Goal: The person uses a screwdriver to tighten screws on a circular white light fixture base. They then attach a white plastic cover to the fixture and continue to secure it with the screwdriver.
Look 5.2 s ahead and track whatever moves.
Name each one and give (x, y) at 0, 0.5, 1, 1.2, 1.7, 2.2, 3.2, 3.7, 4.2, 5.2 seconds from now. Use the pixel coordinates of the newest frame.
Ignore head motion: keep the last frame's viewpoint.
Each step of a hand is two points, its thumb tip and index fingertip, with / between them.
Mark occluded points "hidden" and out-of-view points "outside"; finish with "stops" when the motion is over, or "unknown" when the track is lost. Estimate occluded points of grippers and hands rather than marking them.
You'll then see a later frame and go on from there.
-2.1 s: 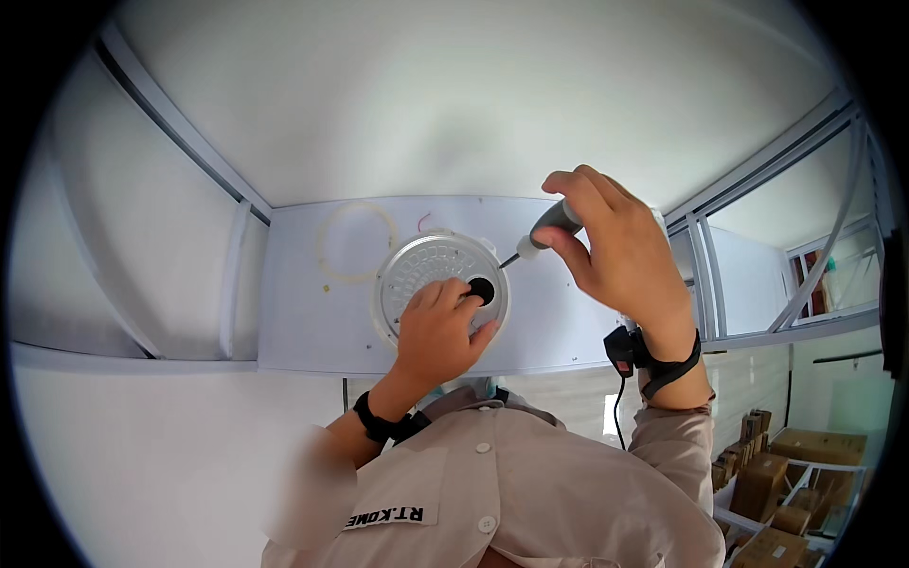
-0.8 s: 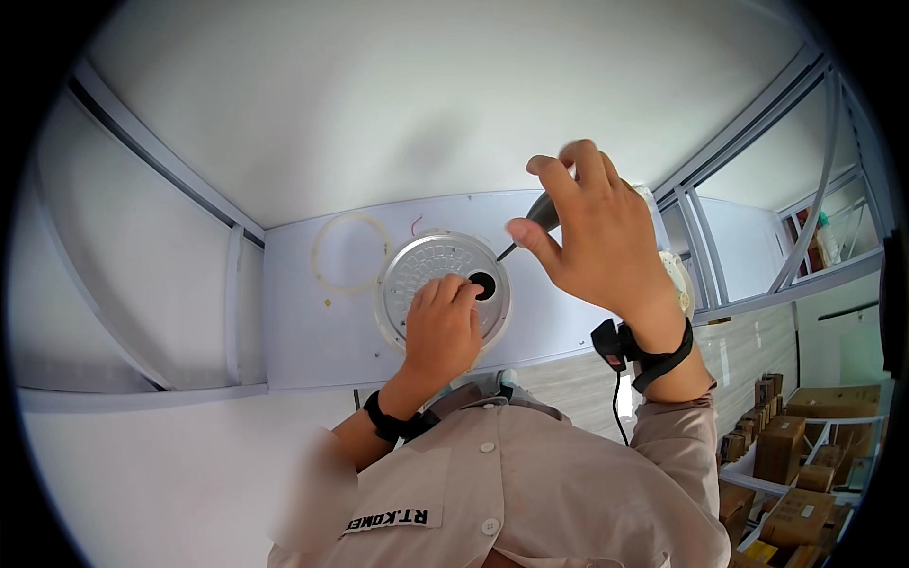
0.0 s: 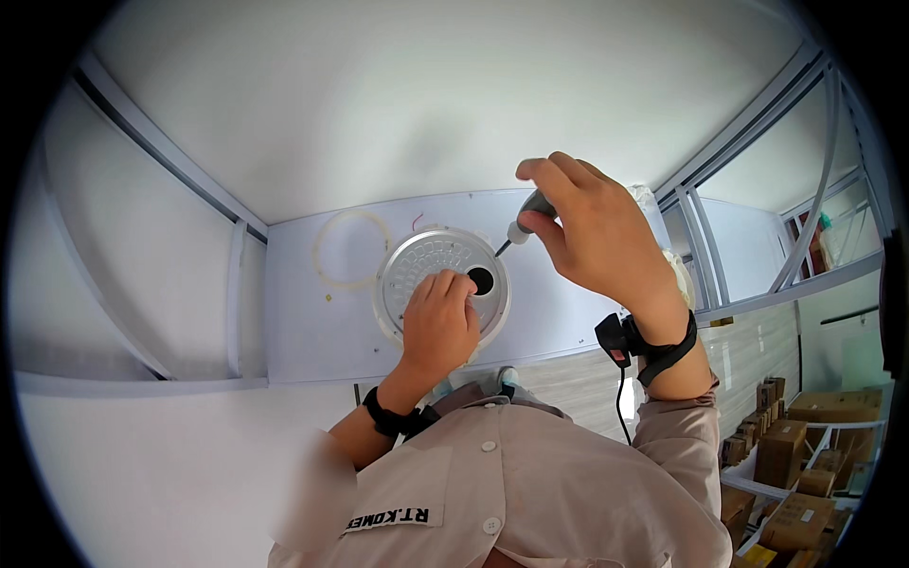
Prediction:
grey-handled screwdriver: (531, 216) (526, 216) (526, 216) (518, 209) (523, 210) (550, 195) (595, 266) (611, 274) (611, 275) (585, 283)
left hand: (462, 302)/(470, 292) (463, 300)/(469, 291) (462, 298)/(471, 291) (460, 299)/(469, 291) (461, 299)/(470, 289) (451, 289)/(460, 278) (473, 304)/(472, 301) (496, 302)/(493, 294) (499, 308)/(498, 298) (488, 316)/(484, 310)
right hand: (525, 219)/(536, 193) (525, 221)/(529, 184) (525, 199)/(539, 183) (515, 193)/(525, 171) (519, 216)/(508, 164) (549, 193)/(545, 140) (623, 266)/(632, 226) (641, 275)/(649, 243) (643, 274)/(648, 242) (610, 281)/(593, 250)

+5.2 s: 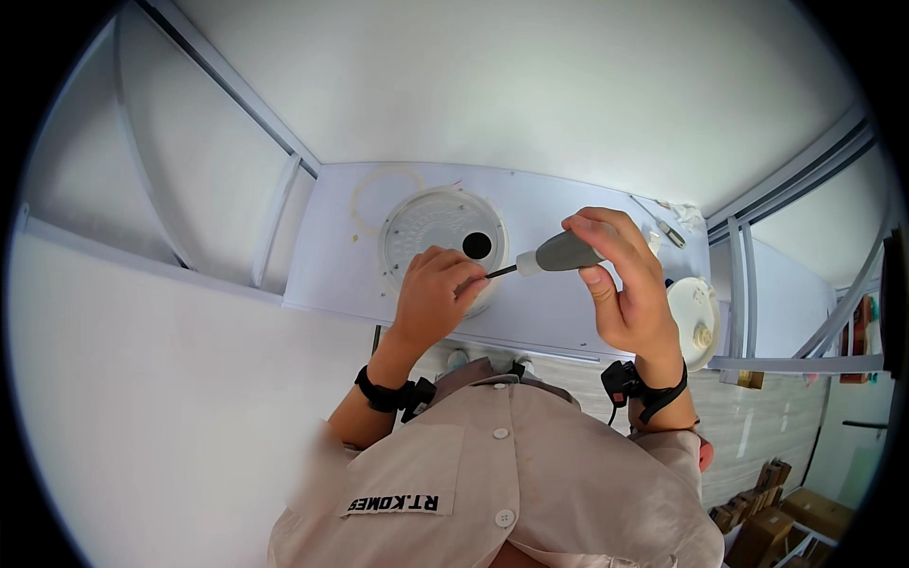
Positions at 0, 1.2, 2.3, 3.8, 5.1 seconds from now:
grey-handled screwdriver: (551, 256) (522, 252) (511, 245) (499, 256) (483, 252)
left hand: (481, 283)/(478, 276) (487, 298)/(484, 281) (469, 311)/(481, 288) stops
right hand: (581, 262)/(566, 223) (499, 266)/(533, 228) (505, 251)/(511, 203) (489, 254)/(513, 219) (473, 267)/(497, 179)

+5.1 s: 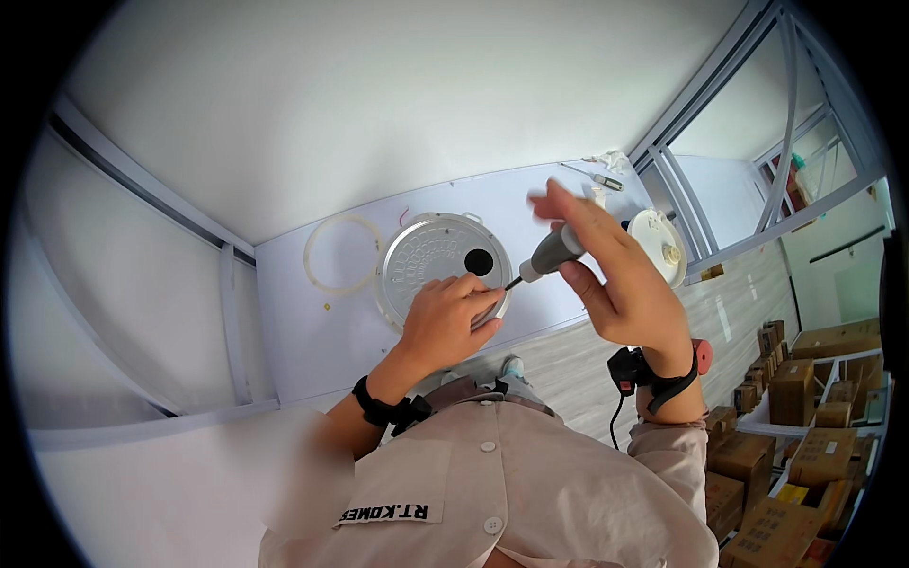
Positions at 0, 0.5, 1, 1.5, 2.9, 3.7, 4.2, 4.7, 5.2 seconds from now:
grey-handled screwdriver: (545, 257) (541, 262) (540, 256) (548, 254) (563, 253) (577, 282) (577, 290) (635, 318) (695, 377)
left hand: (496, 324)/(500, 297) (496, 324)/(499, 295) (496, 324)/(499, 293) (495, 324)/(497, 295) (442, 331)/(440, 332) (422, 321)/(420, 314) (432, 325)/(431, 324) (458, 295)/(456, 296) (574, 361)/(577, 362)
right hand: (532, 276)/(541, 185) (531, 279)/(535, 208) (541, 267)/(538, 209) (545, 261)/(555, 208) (580, 256)/(596, 206) (595, 287)/(616, 239) (597, 301)/(628, 254) (663, 331)/(699, 296) (714, 389)/(742, 361)

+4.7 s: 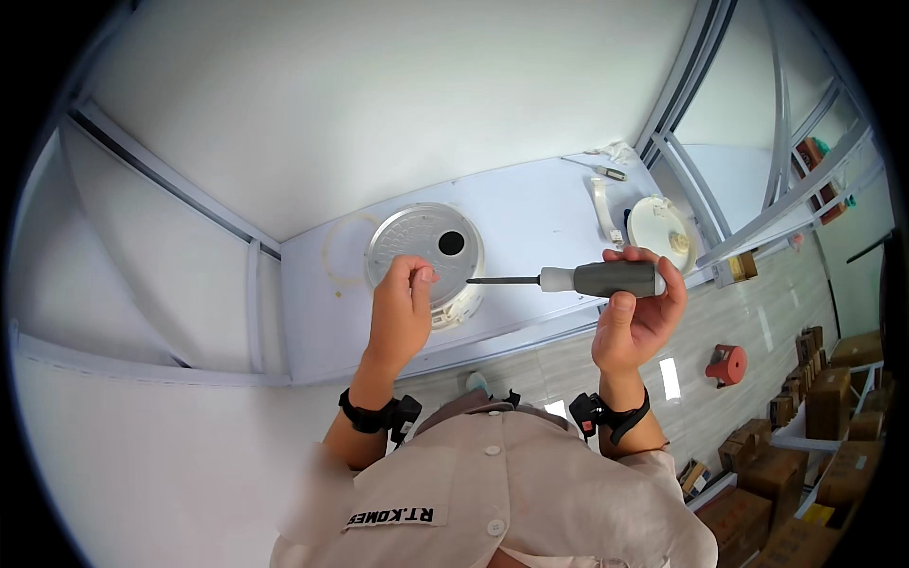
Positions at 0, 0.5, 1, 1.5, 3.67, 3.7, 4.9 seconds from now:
grey-handled screwdriver: (584, 280) (675, 354) (697, 379) (703, 386) (564, 336) (552, 331) (448, 267)
left hand: (425, 269)/(426, 272) (549, 340)/(554, 342) (577, 368)/(580, 368) (588, 377)/(587, 370) (486, 360)/(493, 341) (478, 353)/(484, 334) (439, 327)/(445, 293)
right hand: (616, 293)/(660, 255) (700, 370)/(735, 338) (722, 392)/(756, 360) (727, 399)/(758, 367) (557, 354)/(595, 271) (545, 350)/(586, 264) (437, 291)/(456, 214)

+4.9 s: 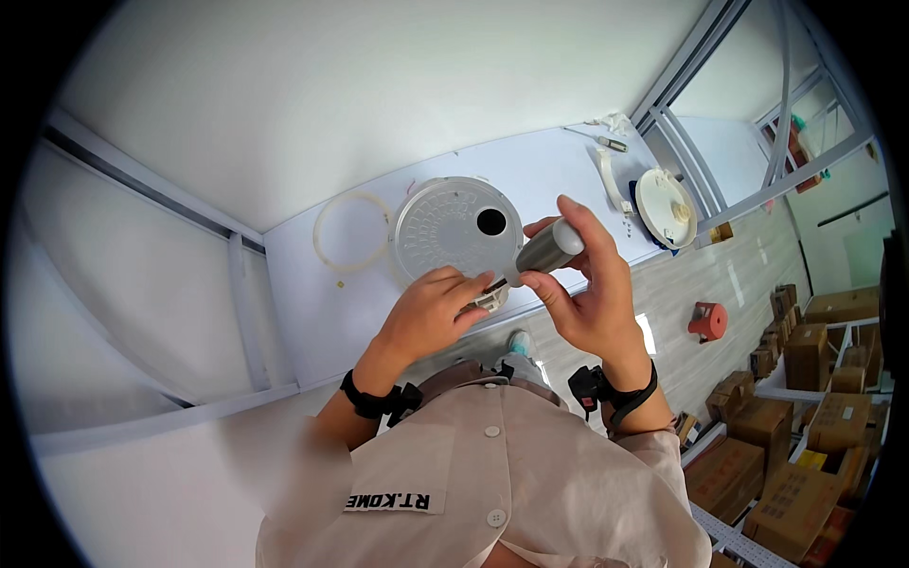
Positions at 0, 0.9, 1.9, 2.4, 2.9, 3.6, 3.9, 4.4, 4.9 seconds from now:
grey-handled screwdriver: (537, 254) (523, 263) (518, 257) (526, 256) (519, 261) (529, 268) (514, 269) stops
left hand: (483, 313)/(489, 277) (468, 301)/(486, 284) stops
right hand: (517, 280)/(550, 196) (521, 270)/(534, 215) (505, 287)/(519, 211) (507, 272)/(539, 200) (508, 279)/(531, 209) (519, 283)/(537, 230) (509, 292)/(509, 237) (509, 283)/(520, 212) (506, 278)/(533, 228)

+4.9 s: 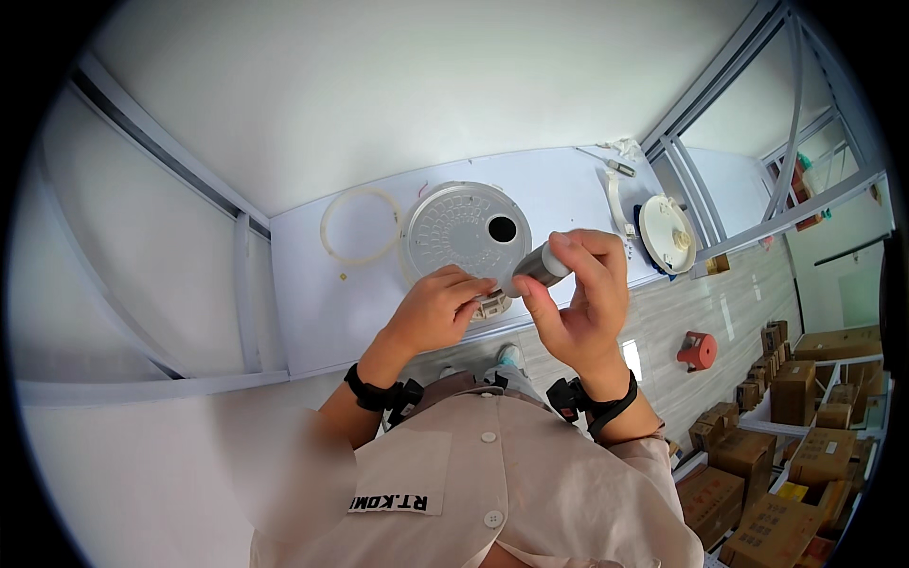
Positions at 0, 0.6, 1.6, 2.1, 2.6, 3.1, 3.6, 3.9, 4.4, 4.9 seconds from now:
grey-handled screwdriver: (531, 270) (529, 267) (590, 266) (496, 312) (534, 293) (560, 259) (590, 286) (627, 314) (604, 311) (591, 294)
left hand: (474, 303)/(492, 285) (476, 302)/(492, 287) (466, 297)/(479, 274) (421, 283)/(426, 268) (445, 305)/(448, 292) (474, 303)/(474, 294) (488, 278)/(488, 277) (491, 273)/(490, 269) (479, 296)/(480, 290) (472, 294)/(470, 289)
right hand: (516, 280)/(549, 234) (507, 285)/(543, 231) (561, 278)/(579, 216) (472, 322)/(480, 293) (513, 295)/(517, 273) (538, 253)/(553, 238) (559, 276)/(571, 264) (648, 295)/(643, 288) (655, 309)/(639, 289) (629, 288)/(640, 262)

